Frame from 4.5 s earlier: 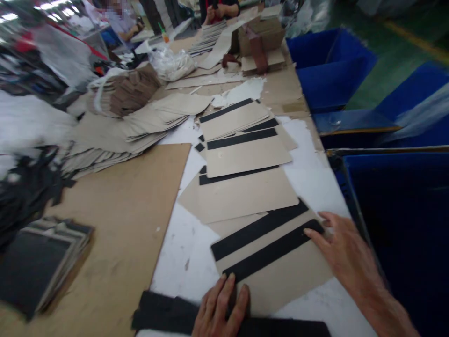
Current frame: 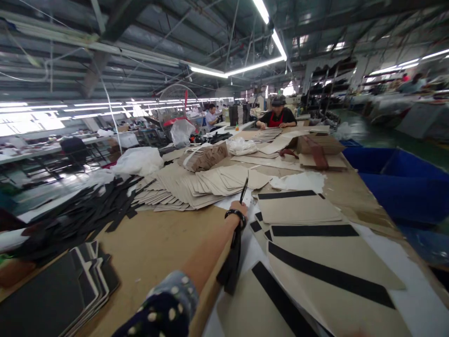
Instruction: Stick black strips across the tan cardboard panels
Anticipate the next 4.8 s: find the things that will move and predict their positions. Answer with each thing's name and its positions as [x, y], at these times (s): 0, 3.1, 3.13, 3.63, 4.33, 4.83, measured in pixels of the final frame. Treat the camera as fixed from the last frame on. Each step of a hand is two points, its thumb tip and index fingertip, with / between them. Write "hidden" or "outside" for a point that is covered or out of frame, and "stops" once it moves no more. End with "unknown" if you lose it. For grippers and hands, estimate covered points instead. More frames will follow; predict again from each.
bundle of black strips: hidden [121, 328] outside hidden hidden outside
tan cardboard panel: [326, 253] [338, 335] outside outside stops

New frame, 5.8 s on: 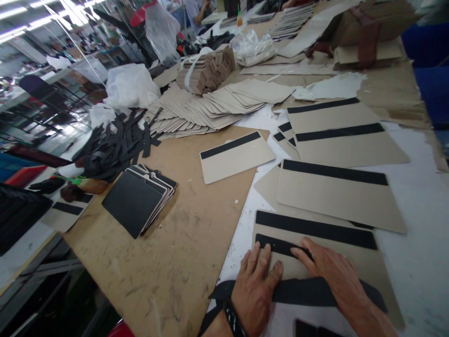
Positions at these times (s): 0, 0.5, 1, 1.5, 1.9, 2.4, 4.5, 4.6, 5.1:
bundle of black strips: [256, 292] [257, 290] [256, 289] [257, 284] [255, 278] [264, 275] [278, 269] [277, 270] [266, 273]
black strip: [316, 260] [316, 259] [316, 258] [317, 258] [318, 256] [323, 250] [327, 246] [325, 247] [324, 251]
left hand: [266, 285]/[283, 264] [265, 284]/[283, 265] [265, 281]/[284, 264] [263, 277]/[282, 256] [259, 269]/[281, 250] [256, 270]/[280, 249] [259, 268]/[283, 248] [261, 270]/[282, 248] [263, 271]/[282, 251]
right hand: [296, 251]/[300, 253] [297, 250]/[301, 252] [297, 249]/[301, 252] [298, 249]/[301, 253] [311, 253]/[310, 253] [363, 262]/[360, 269] [357, 257]/[359, 263] [360, 257]/[359, 262] [361, 260]/[356, 260]

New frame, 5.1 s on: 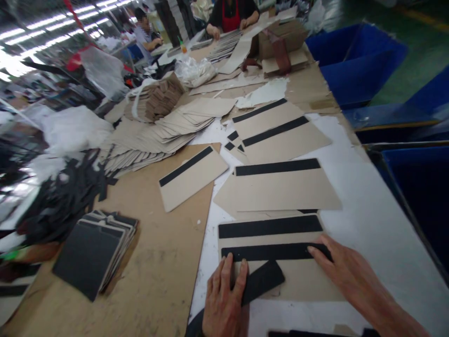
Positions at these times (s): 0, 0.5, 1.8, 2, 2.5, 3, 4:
tan cardboard panel: [275, 256] [275, 256] [275, 256] [275, 256] [275, 256] [275, 256] [282, 289]
bundle of black strips: [235, 294] [230, 301] [227, 286] [226, 291] [219, 301] [219, 294] [197, 326]
black strip: [275, 252] [268, 257] [261, 256] [270, 256] [260, 259] [260, 259] [281, 293]
left hand: [235, 292]/[246, 264] [240, 291]/[246, 264] [229, 277]/[241, 251] [233, 280]/[242, 255] [239, 278]/[241, 256] [229, 284]/[240, 254] [223, 262]/[219, 267]
right hand: [314, 248]/[314, 248] [312, 255]/[315, 251] [293, 244]/[308, 246] [323, 250]/[329, 250] [252, 255]/[234, 248] [342, 247]/[330, 236] [337, 297]/[331, 271]

